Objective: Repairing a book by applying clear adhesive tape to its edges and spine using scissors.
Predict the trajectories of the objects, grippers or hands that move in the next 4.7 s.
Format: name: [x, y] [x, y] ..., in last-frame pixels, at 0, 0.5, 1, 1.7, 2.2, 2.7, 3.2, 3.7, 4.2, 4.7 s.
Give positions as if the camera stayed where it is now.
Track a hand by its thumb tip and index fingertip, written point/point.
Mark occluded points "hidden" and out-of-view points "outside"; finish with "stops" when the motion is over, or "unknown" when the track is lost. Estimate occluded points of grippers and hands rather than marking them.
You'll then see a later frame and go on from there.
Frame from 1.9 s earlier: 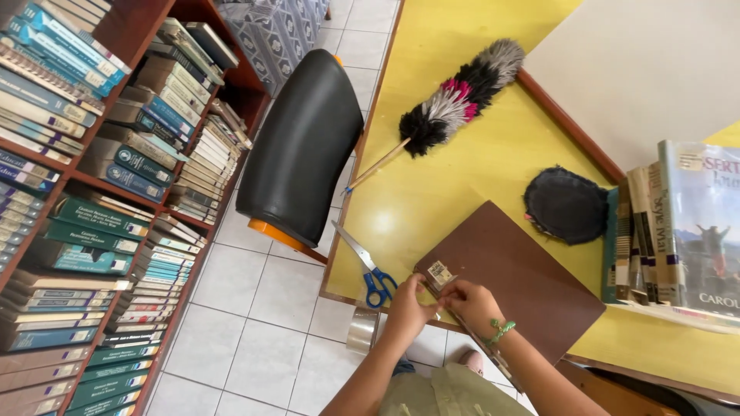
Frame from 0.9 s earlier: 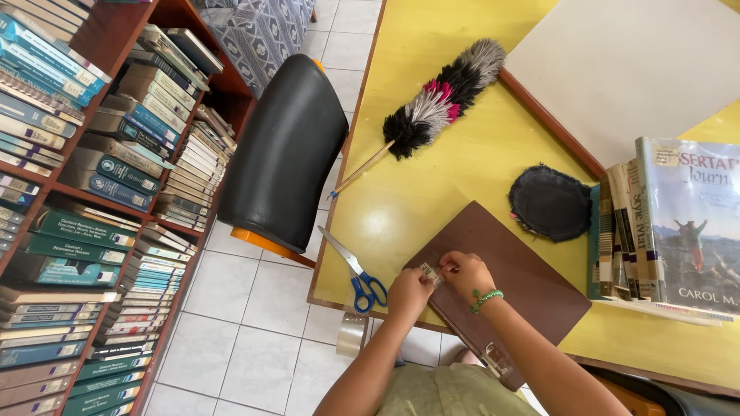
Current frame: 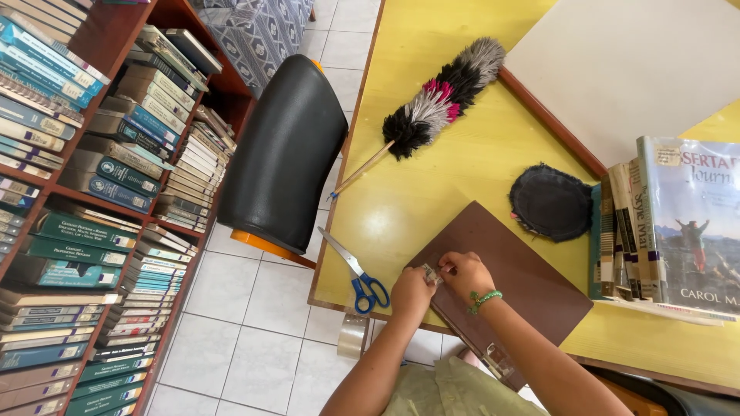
blue-handled scissors: [358, 273] [358, 273] [358, 273] [358, 273] [358, 273] [357, 274] [412, 345] [425, 375] [430, 384] [402, 376]
roll of clear tape: [354, 336] [354, 336] [354, 336] [354, 336] [348, 338] [354, 339] [346, 362] [345, 377] [340, 389] [339, 388]
left hand: [433, 283]/[425, 285] [431, 288]/[431, 284] [434, 299]/[434, 290] [435, 303]/[431, 302] [330, 336]/[334, 325] [350, 336]/[349, 342] [354, 360]/[338, 332] [354, 357]/[351, 351] [347, 366]/[345, 366] [351, 364]/[346, 364]
right hand: [440, 277]/[441, 266] [446, 274]/[449, 250] [447, 262]/[451, 242] [441, 274]/[444, 244] [381, 295]/[379, 294] [362, 299]/[374, 293] [427, 374]/[419, 367] [445, 406]/[436, 379] [451, 399]/[452, 397] [420, 392]/[422, 387]

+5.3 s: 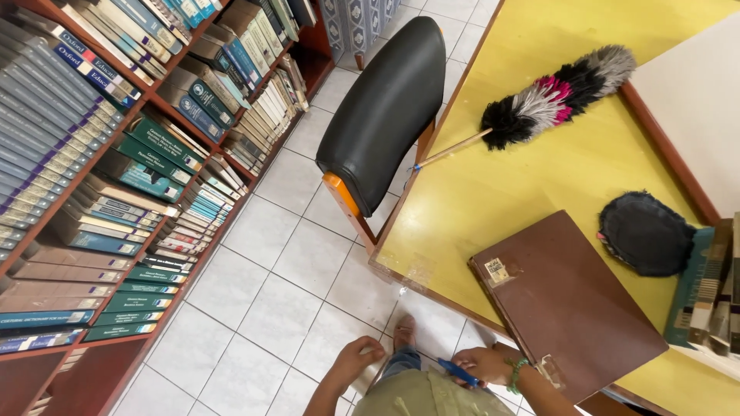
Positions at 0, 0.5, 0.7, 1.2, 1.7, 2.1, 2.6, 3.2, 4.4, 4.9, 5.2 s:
blue-handled scissors: [439, 362] [371, 309] [373, 293] [371, 264] [370, 247] [383, 233] [510, 277] [569, 326] [560, 351] [494, 359] [471, 357]
roll of clear tape: [369, 372] [374, 360] [374, 340] [369, 312] [365, 295] [368, 289] stops
left hand: [383, 352]/[381, 351] [390, 351]/[385, 340] [385, 337]/[381, 324] [372, 315]/[367, 301] [369, 280]/[362, 284] [372, 276]/[362, 274] [410, 303]/[399, 278] [408, 306]/[404, 288] [405, 313]/[404, 295] [398, 320]/[397, 314] [390, 317]/[396, 314]
right hand: [456, 374]/[450, 374] [383, 334]/[388, 313] [383, 320]/[393, 306] [377, 286]/[388, 274] [382, 259]/[391, 256] [399, 249]/[403, 244] [493, 305]/[521, 309] [554, 355]/[563, 352] [550, 385]/[568, 378] [501, 387]/[511, 382] [476, 384]/[496, 382]

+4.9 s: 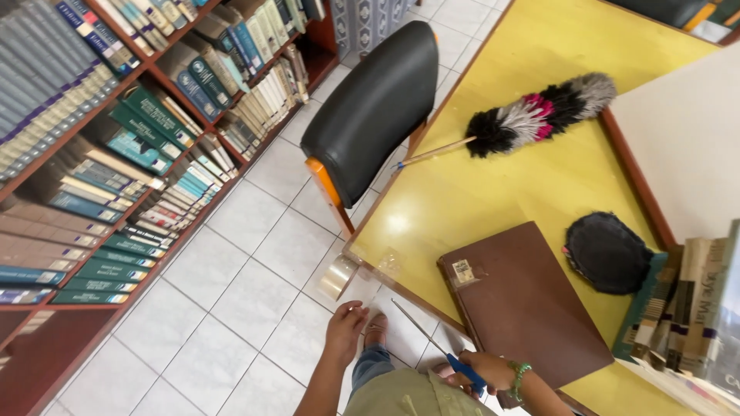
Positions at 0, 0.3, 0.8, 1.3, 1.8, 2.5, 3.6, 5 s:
blue-handled scissors: [444, 352] [422, 348] [406, 337] [411, 344] [401, 266] [397, 248] stops
piece of clear tape: hidden [362, 301] [359, 302] [349, 316] [342, 309] [423, 289] [456, 264] [456, 263]
left hand: [360, 309]/[360, 304] [352, 305]/[358, 303] [350, 306]/[355, 299] [339, 320]/[344, 312] [330, 314]/[334, 305] [414, 283]/[423, 279] [450, 266]/[446, 266] [450, 266]/[446, 264]
right hand: [447, 380]/[459, 377] [423, 375]/[443, 375] [408, 360]/[425, 360] [415, 374]/[427, 366] [413, 297]/[422, 275] [429, 295]/[428, 289] [462, 268]/[466, 234] [458, 268]/[468, 238]

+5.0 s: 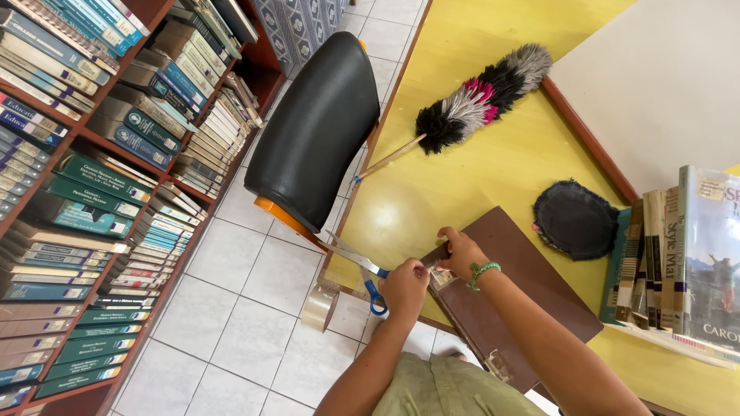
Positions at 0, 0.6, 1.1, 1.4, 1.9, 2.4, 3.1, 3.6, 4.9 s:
right hand: [437, 271]/[441, 238] [438, 269]/[440, 235] [438, 270]/[440, 238] [446, 271]/[444, 235] [438, 258]/[447, 231] stops

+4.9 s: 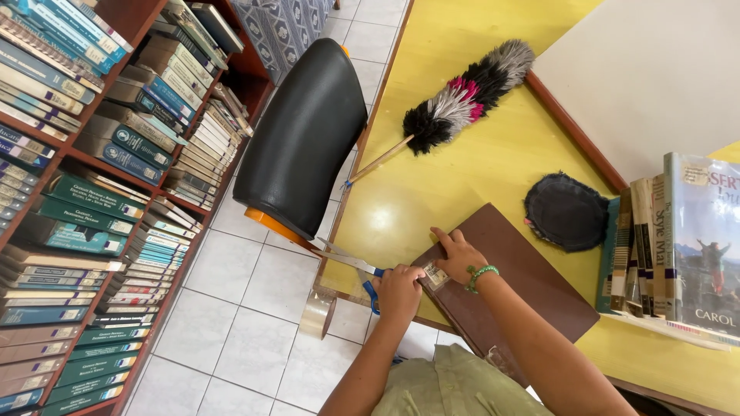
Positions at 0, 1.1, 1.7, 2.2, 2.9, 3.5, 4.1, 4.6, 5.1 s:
blue-handled scissors: [364, 268] [364, 268] [364, 268] [364, 268] [364, 268] [364, 268] [366, 273] [392, 343] [427, 357]
left hand: [413, 282]/[423, 277] [416, 276]/[412, 271] [414, 276]/[412, 272] [425, 278]/[411, 271] [416, 273]/[413, 269] [342, 325]/[341, 315] [350, 328]/[349, 326] stops
right hand: [433, 265]/[436, 229] [421, 273]/[428, 233] [424, 274]/[429, 235] [430, 272]/[428, 232] [437, 260]/[439, 224] [412, 283]/[405, 279] [390, 297]/[396, 285] [408, 372]/[405, 366] [453, 377]/[454, 384]

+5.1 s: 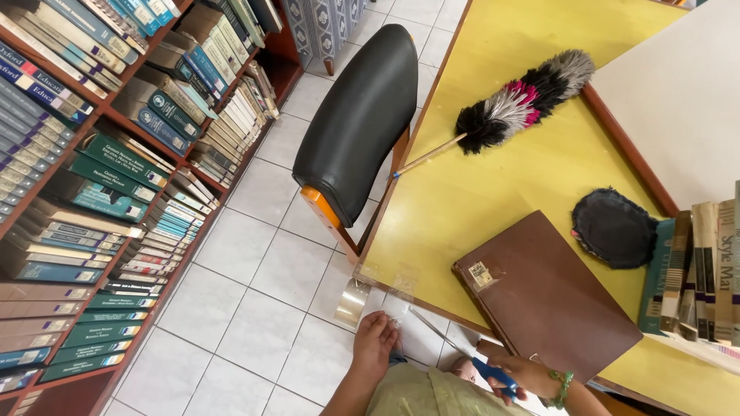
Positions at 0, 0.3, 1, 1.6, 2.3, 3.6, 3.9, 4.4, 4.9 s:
blue-handled scissors: [466, 356] [461, 354] [446, 343] [433, 308] [403, 269] stops
piece of clear tape: [392, 310] [390, 312] [387, 316] [375, 339] [422, 316] [460, 351] stops
left hand: [385, 316]/[382, 315] [388, 320]/[383, 314] [390, 325]/[383, 314] [374, 344]/[367, 339] [418, 315]/[412, 311] [460, 355]/[454, 343] [459, 353]/[454, 349] [455, 352]/[457, 349] [457, 357]/[460, 351]
right hand: [493, 378]/[494, 386] [480, 373]/[473, 370] [469, 358]/[474, 363] [459, 334]/[457, 326] [430, 316]/[429, 314] [467, 350]/[461, 352] [468, 353]/[466, 343] [463, 342]/[466, 341] [468, 344]/[469, 343]

